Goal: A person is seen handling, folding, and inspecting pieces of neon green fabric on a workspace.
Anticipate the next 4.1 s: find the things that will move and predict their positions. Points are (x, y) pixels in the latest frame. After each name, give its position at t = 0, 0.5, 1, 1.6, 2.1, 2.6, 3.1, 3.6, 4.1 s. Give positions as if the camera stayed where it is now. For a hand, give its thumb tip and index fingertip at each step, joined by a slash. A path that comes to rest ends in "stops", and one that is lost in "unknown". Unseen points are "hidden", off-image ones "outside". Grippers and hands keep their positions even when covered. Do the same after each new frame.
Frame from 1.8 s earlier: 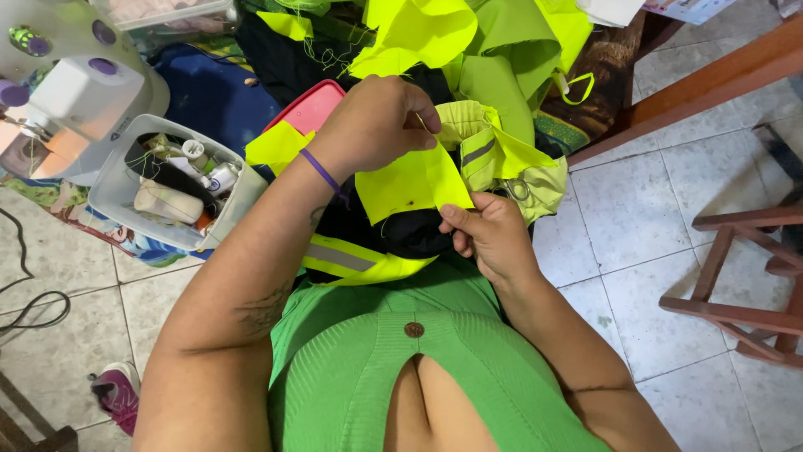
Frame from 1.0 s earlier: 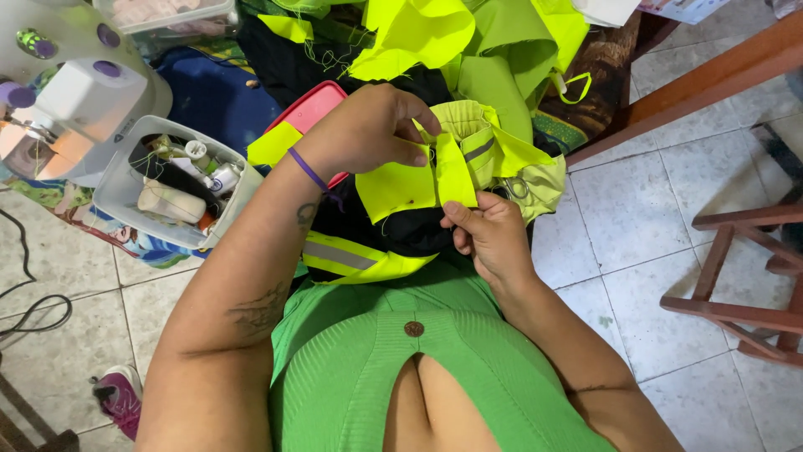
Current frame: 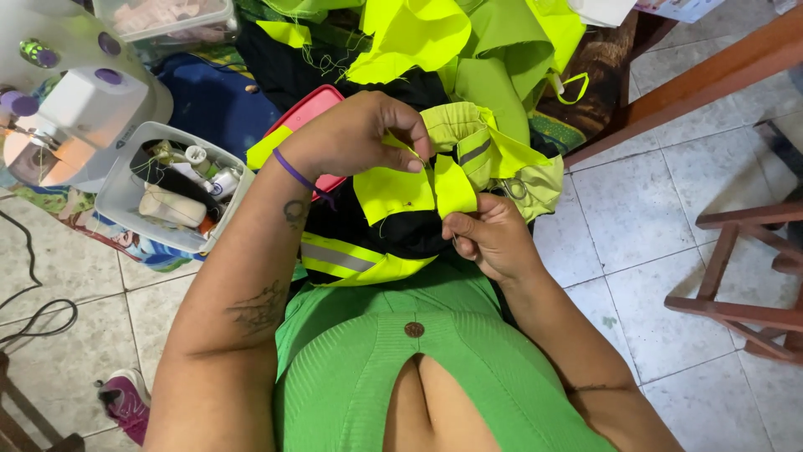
neon green fabric collar piece with reflective stripe and end flaps: (445, 168) (452, 158) (439, 151) (426, 155) (425, 158) (420, 164) stops
left hand: (428, 168)/(434, 157) (411, 189)/(412, 175) (414, 164)/(411, 153) (415, 160)/(414, 149) (417, 158)/(414, 149) (418, 153)/(416, 144) (421, 150)/(420, 139) stops
right hand: (445, 217)/(449, 213) (457, 196)/(452, 182) (450, 188)/(449, 188) (475, 177)/(478, 170) (432, 179)/(436, 172) (434, 182)/(428, 189) (422, 178)/(432, 171) (427, 171)/(422, 183) (418, 176)/(427, 192)

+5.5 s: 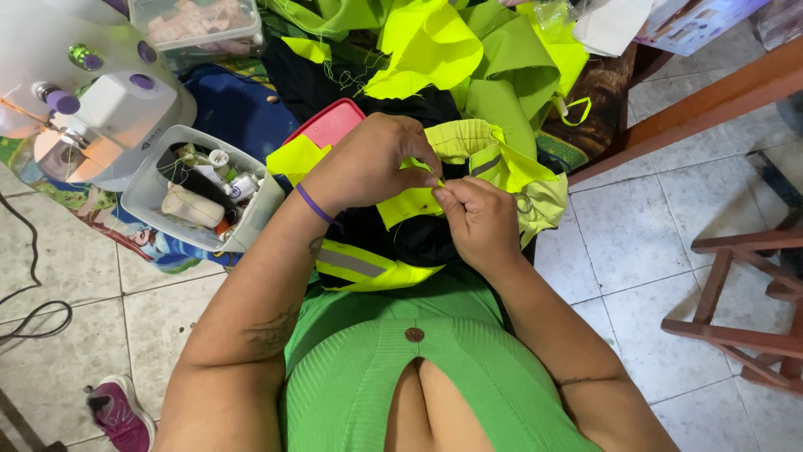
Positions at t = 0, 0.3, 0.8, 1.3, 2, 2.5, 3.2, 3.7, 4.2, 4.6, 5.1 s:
left hand: (438, 180)/(447, 168) (436, 174)/(444, 159) (437, 175)/(440, 153) (434, 176)/(437, 155) (432, 178)/(434, 158) (434, 177)/(437, 160) (432, 173)/(438, 156) (431, 177)/(439, 161) stops
right hand: (442, 184)/(441, 204) (443, 186)/(441, 194) (481, 172)/(452, 162) (464, 184)/(459, 174) (456, 216)/(452, 216) (445, 189)/(455, 183) (431, 197)/(438, 202) (432, 193)/(437, 201) (439, 188)/(437, 197) (445, 186)/(445, 199) (439, 187)/(438, 192)

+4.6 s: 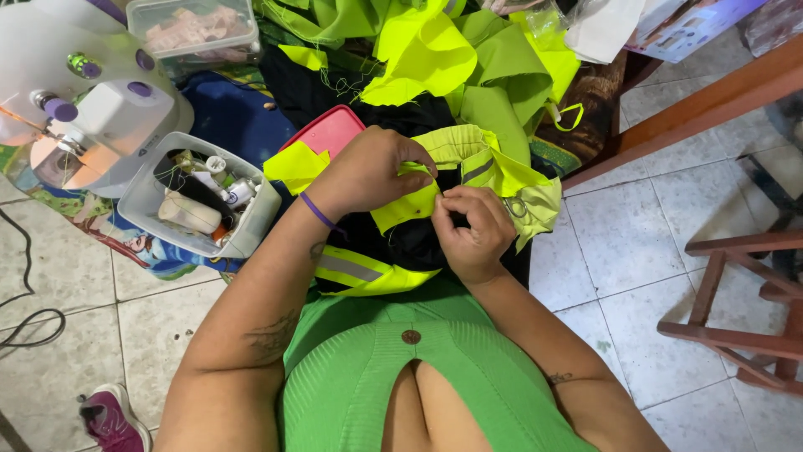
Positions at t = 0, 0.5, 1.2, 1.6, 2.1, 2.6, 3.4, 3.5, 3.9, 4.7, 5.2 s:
left hand: (427, 176)/(437, 163) (428, 178)/(437, 167) (425, 177)/(438, 168) (429, 179)/(443, 163) (429, 174)/(441, 160) (429, 174)/(441, 161) (432, 171)/(440, 161) (436, 171)/(442, 160) (434, 176)/(441, 181) (415, 227)/(416, 207) (420, 233)/(427, 226)
right hand: (441, 189)/(442, 202) (435, 189)/(435, 194) (445, 190)/(439, 193) (441, 186)/(440, 193) (437, 188)/(439, 178) (435, 188)/(437, 191) (433, 202)/(445, 211) (433, 203)/(446, 212) (461, 180)/(445, 176) (447, 191)/(459, 187) (441, 188)/(453, 189)

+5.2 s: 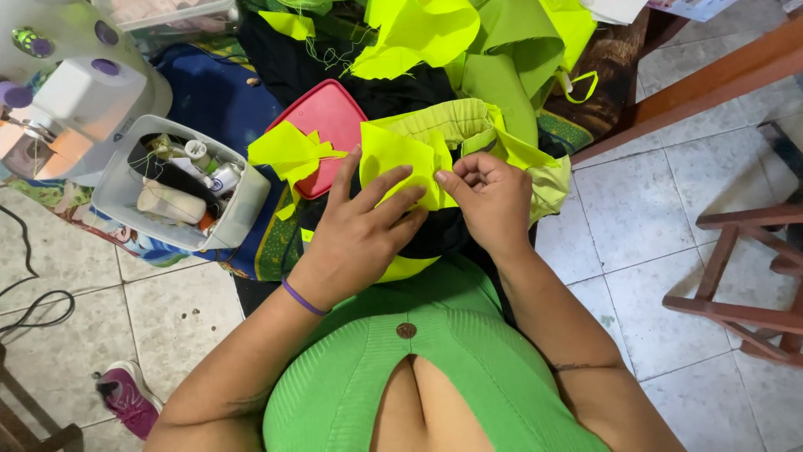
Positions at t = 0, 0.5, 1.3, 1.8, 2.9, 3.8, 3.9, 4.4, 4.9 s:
left hand: (417, 220)/(423, 213) (411, 214)/(428, 198) (418, 222)/(434, 205) (423, 222)/(431, 204) (420, 162)/(420, 144) (418, 169)/(422, 156) (420, 169)/(424, 156) (426, 174)/(428, 158) (424, 177)/(428, 167)
right hand: (439, 171)/(453, 171) (431, 174)/(448, 176) (446, 182)/(446, 165) (442, 187)/(429, 153) (447, 184)/(442, 153) (431, 173)/(444, 132) (435, 170)/(448, 133) (438, 173)/(447, 161) (436, 172)/(441, 161)

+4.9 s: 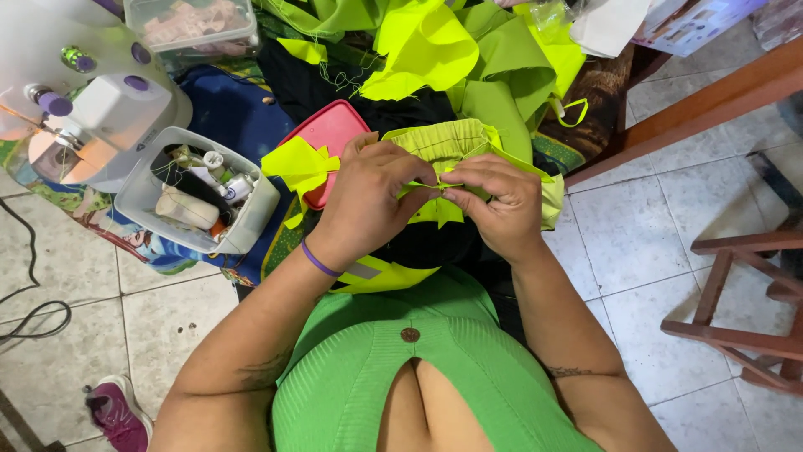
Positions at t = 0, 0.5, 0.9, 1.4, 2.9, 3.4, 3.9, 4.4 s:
neon green fabric collar piece with reflective stripe and end flaps: (444, 163) (438, 162) (438, 162) (440, 160) (440, 168) (431, 172) stops
left hand: (428, 191)/(433, 181) (433, 190)/(432, 186) (437, 189)/(435, 182) (442, 184)/(439, 178) (415, 238)/(420, 233) (393, 247)/(410, 235) stops
right hand: (440, 186)/(444, 176) (439, 188)/(446, 170) (437, 190)/(447, 172) (437, 191)/(447, 183) (451, 215)/(460, 199) (438, 231)/(441, 226) (438, 219)/(433, 213) (435, 227)/(430, 213)

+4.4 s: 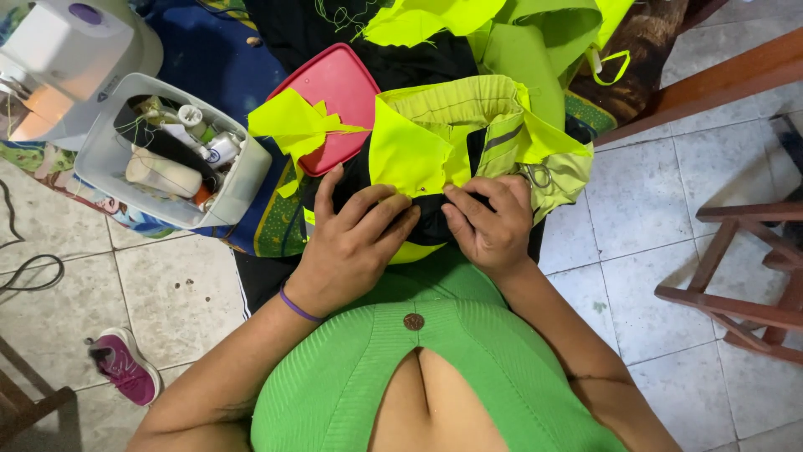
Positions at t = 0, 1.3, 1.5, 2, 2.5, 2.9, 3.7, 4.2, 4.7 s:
neon green fabric collar piece with reflective stripe and end flaps: (445, 138) (449, 130) (444, 130) (441, 130) (436, 130) (436, 128) (450, 127) (515, 129) (497, 154)
left hand: (403, 221)/(417, 213) (386, 125)/(395, 109) (400, 157)/(395, 144) (410, 175)/(411, 169) (384, 179)/(386, 173) (395, 183)/(388, 168) (383, 165)/(378, 182) (524, 146)/(515, 98) (503, 117)/(487, 126)
right hand: (448, 202)/(443, 186) (425, 198)/(429, 169) (423, 199)/(427, 164) (426, 199)/(428, 168) (458, 160)/(474, 141) (418, 183)/(413, 189) (555, 145)/(604, 125) (555, 153)/(570, 143) (527, 182)/(528, 182)

